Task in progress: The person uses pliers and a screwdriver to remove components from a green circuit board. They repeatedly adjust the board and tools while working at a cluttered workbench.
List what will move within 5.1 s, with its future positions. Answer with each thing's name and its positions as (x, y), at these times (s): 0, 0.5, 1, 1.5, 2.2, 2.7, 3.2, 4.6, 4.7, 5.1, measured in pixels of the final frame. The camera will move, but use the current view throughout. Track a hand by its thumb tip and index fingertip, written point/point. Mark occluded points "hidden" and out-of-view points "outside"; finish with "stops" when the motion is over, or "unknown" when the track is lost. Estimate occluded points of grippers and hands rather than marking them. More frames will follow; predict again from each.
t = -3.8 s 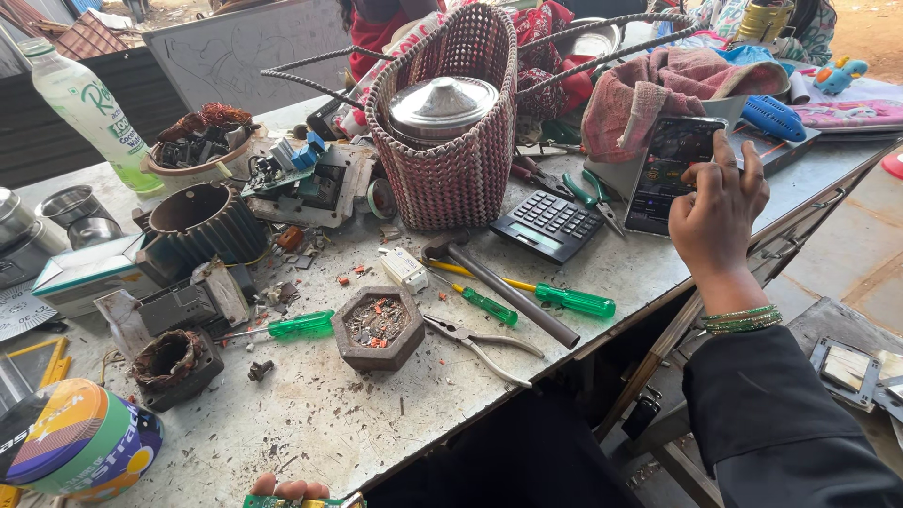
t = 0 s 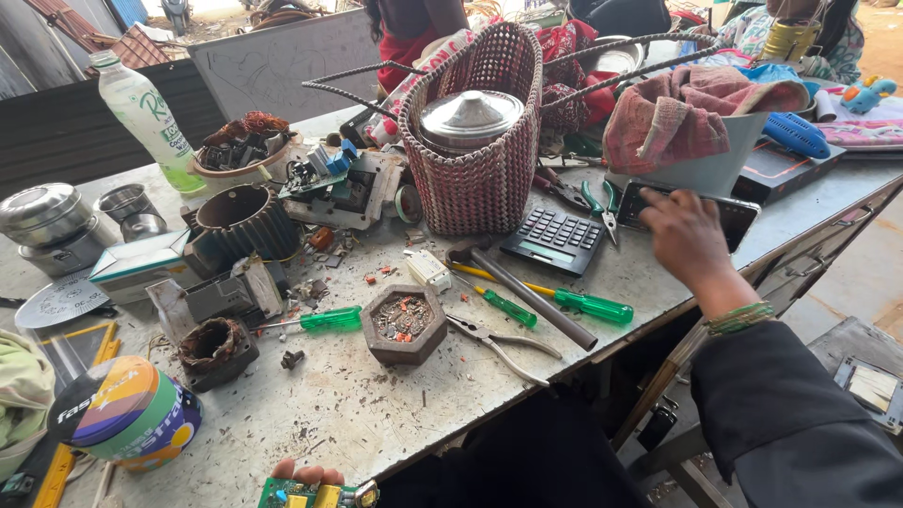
right hand: (660, 225)/(646, 219) (725, 221)/(718, 209) (667, 248)/(659, 238) (644, 222)/(628, 206) (720, 239)/(706, 221) (741, 243)/(733, 221) (719, 267)/(711, 247) (586, 333)/(576, 320) (555, 347)/(547, 334) (519, 360)/(502, 346)

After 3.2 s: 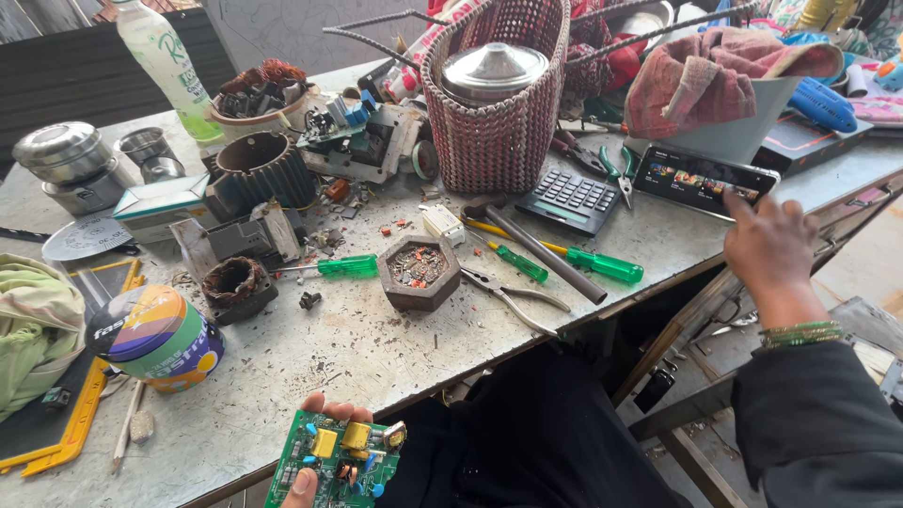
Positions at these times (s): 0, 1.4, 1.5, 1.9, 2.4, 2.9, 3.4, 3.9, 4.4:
green circuit board with yellow components: hidden (348, 465) (347, 466) (346, 477) (343, 492) (316, 500) outside (356, 491) (282, 480)
silver metal pliers: (509, 296) (509, 296) (509, 296) (505, 302) (537, 366) (468, 489) (463, 489) (468, 470) (504, 354)
right hand: (737, 227)/(731, 208) (600, 278)/(591, 266) (569, 289)/(562, 277) (531, 304)/(515, 291) (545, 388)/(536, 362) outside/(472, 481) outside/(474, 489) (470, 473)/(486, 463) (511, 382)/(518, 343)

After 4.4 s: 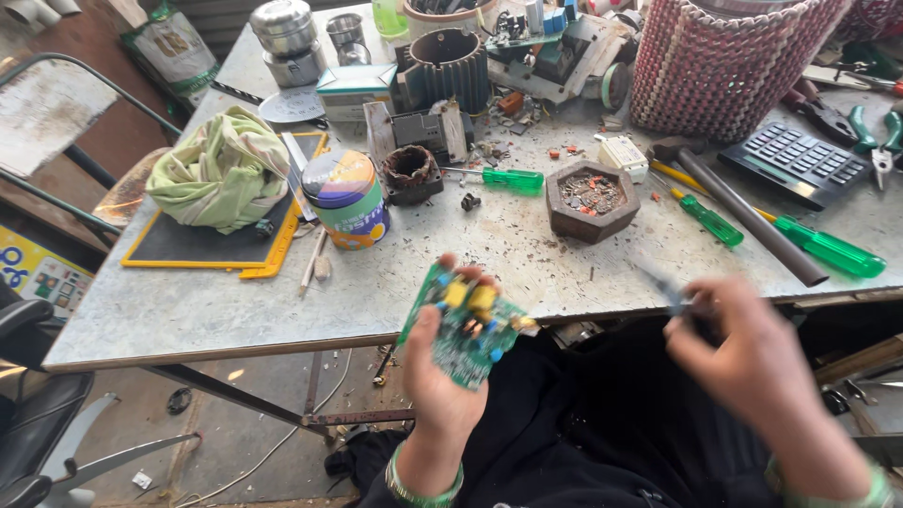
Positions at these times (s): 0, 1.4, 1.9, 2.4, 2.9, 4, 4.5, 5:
green circuit board with yellow components: (463, 327) (523, 136) (527, 141) (526, 135) (524, 139) (519, 142) (511, 138) (509, 135)
silver metal pliers: (673, 296) (663, 212) stops
dark metal hammer: (742, 210) (667, 175) (620, 172) (665, 136) (754, 108) (601, 189) (618, 176) (609, 149)
left hand: (428, 307)/(452, 254) (503, 86)/(543, 96) (498, 91)/(547, 98) (500, 99)/(548, 105) (495, 100)/(546, 104) (491, 97)/(541, 99) (475, 94)/(530, 95) (455, 84)/(531, 90)
right hand: (670, 327)/(688, 292) (703, 252)/(709, 196) (666, 236)/(664, 185) (688, 236)/(688, 197) (728, 232)/(731, 192) (656, 236)/(647, 195) (654, 235)/(646, 183) (626, 172)/(616, 151)

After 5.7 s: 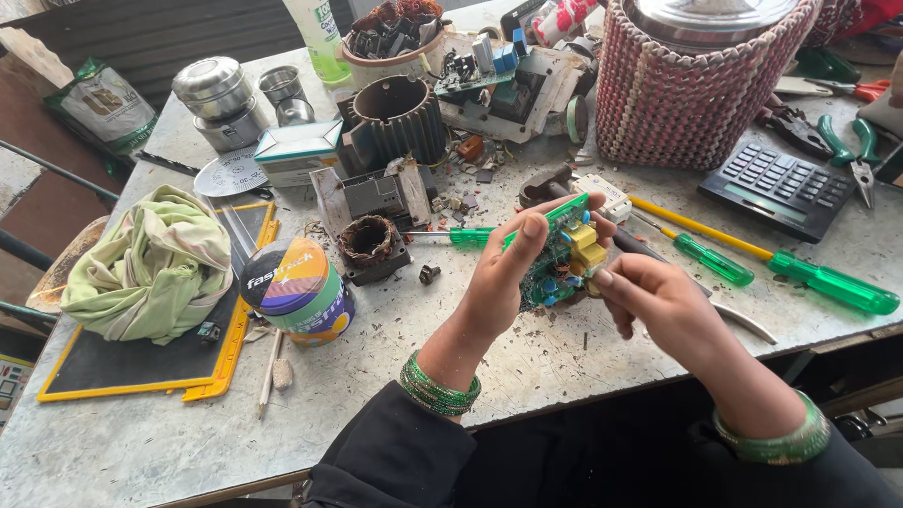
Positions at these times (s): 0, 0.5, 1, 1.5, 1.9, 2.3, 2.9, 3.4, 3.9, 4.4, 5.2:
green circuit board with yellow components: (553, 254) (553, 261) (578, 265) (574, 267) (565, 271) (571, 288) (553, 251) (514, 237) (536, 316) (587, 425) (577, 459)
small green screwdriver with yellow collar: (701, 254) (701, 254) (701, 254) (701, 254) (701, 254) (701, 254) (701, 254) (726, 246) (732, 404) (720, 466) (716, 476)
left hand: (535, 216)/(595, 197) (539, 201)/(595, 220) (584, 258)/(614, 217) (574, 261)/(621, 216) (552, 220)/(608, 222) (560, 218)/(620, 246) (492, 193)/(574, 195) (443, 187)/(515, 181) (450, 269)/(536, 249) (489, 364)/(572, 333) (498, 420)/(540, 366)
right hand: (600, 276)/(601, 292) (598, 320)/(585, 292) (603, 291)/(599, 314) (614, 310)/(616, 300) (606, 334)/(598, 312) (608, 370)/(594, 342) (695, 299)/(696, 264) (739, 262)/(750, 237) (760, 455)/(736, 381) outside/(733, 456) outside/(729, 472)

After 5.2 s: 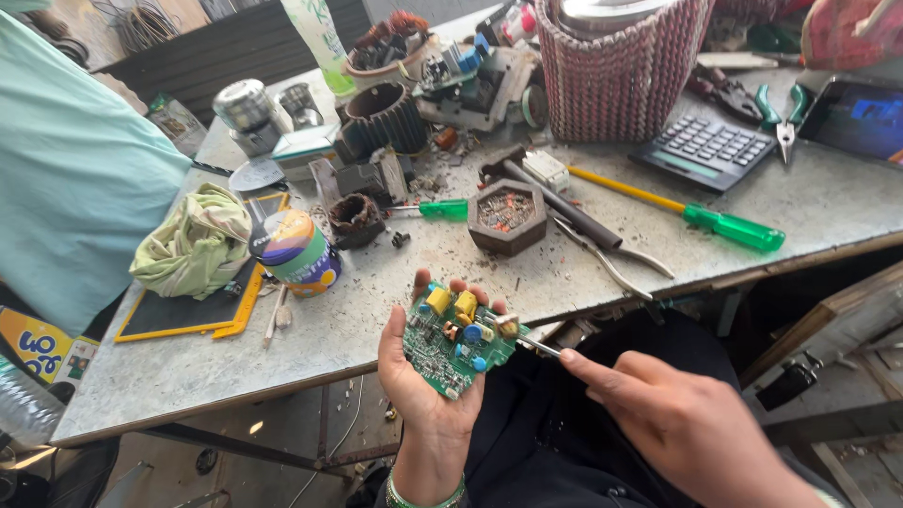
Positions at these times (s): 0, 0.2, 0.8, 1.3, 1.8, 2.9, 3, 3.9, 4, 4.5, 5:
green circuit board with yellow components: (454, 339) (463, 352) (505, 438) (600, 397) (584, 411) (541, 399) (533, 400) (537, 396) (542, 396) (541, 389) (531, 395)
small green screwdriver with yellow collar: (576, 363) (628, 378) (591, 389) (635, 365) (631, 372) (620, 366) (615, 380) (626, 386) (623, 393) (606, 406) (579, 397)
left hand: (396, 310)/(427, 275) (399, 325)/(442, 268) (506, 499)/(519, 388) (594, 507)/(572, 366) (587, 454)/(606, 383) (534, 408)/(557, 355) (541, 419)/(542, 349) (559, 437)/(539, 357) (558, 437)/(542, 361) (564, 426)/(538, 351) (552, 401)/(534, 344)
right hand: (609, 411)/(568, 348) (663, 422)/(624, 353) (589, 442)/(587, 398) (614, 376)/(614, 361) (607, 393)/(609, 359) (627, 387)/(608, 359) (628, 402)/(608, 369) (666, 407)/(632, 372) (661, 413)/(629, 381) (614, 436)/(613, 394) (583, 433)/(584, 395)

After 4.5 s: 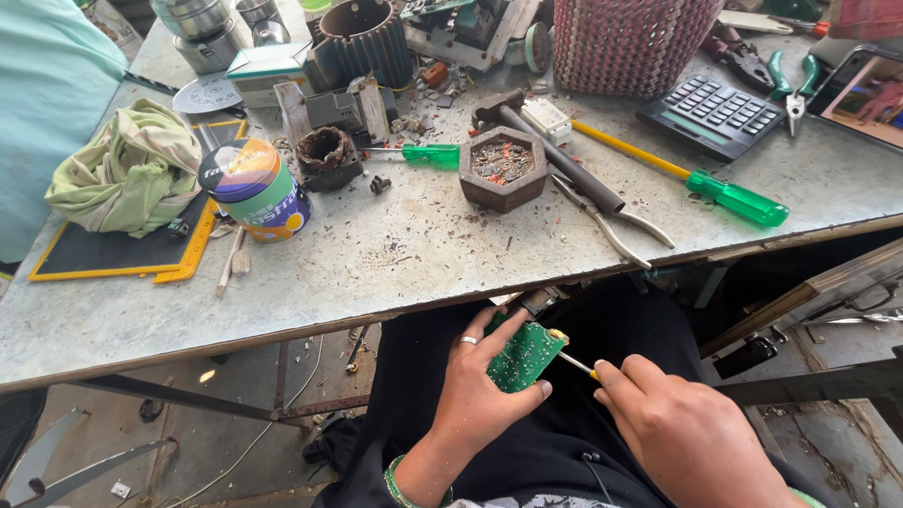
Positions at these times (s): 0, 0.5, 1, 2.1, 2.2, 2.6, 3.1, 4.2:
green circuit board with yellow components: (523, 354) (515, 360) (507, 362) (517, 376) (523, 374) (515, 371) (519, 360) (533, 375)
small green screwdriver with yellow collar: (595, 375) (569, 366) (602, 362) (574, 217) stops
left hand: (546, 393)/(524, 314) (538, 368)/(519, 307) (484, 350)/(521, 307) (464, 344)/(538, 341) (459, 337)/(547, 353) (443, 339)/(543, 339) (451, 370)/(533, 330) (534, 405)/(542, 340)
right hand: (599, 406)/(600, 363) (569, 401)/(571, 363) (603, 395)/(594, 341) (541, 297)/(530, 269) (548, 333)/(529, 303) (567, 338)/(556, 300) (577, 347)/(571, 311) (589, 312)/(587, 347)

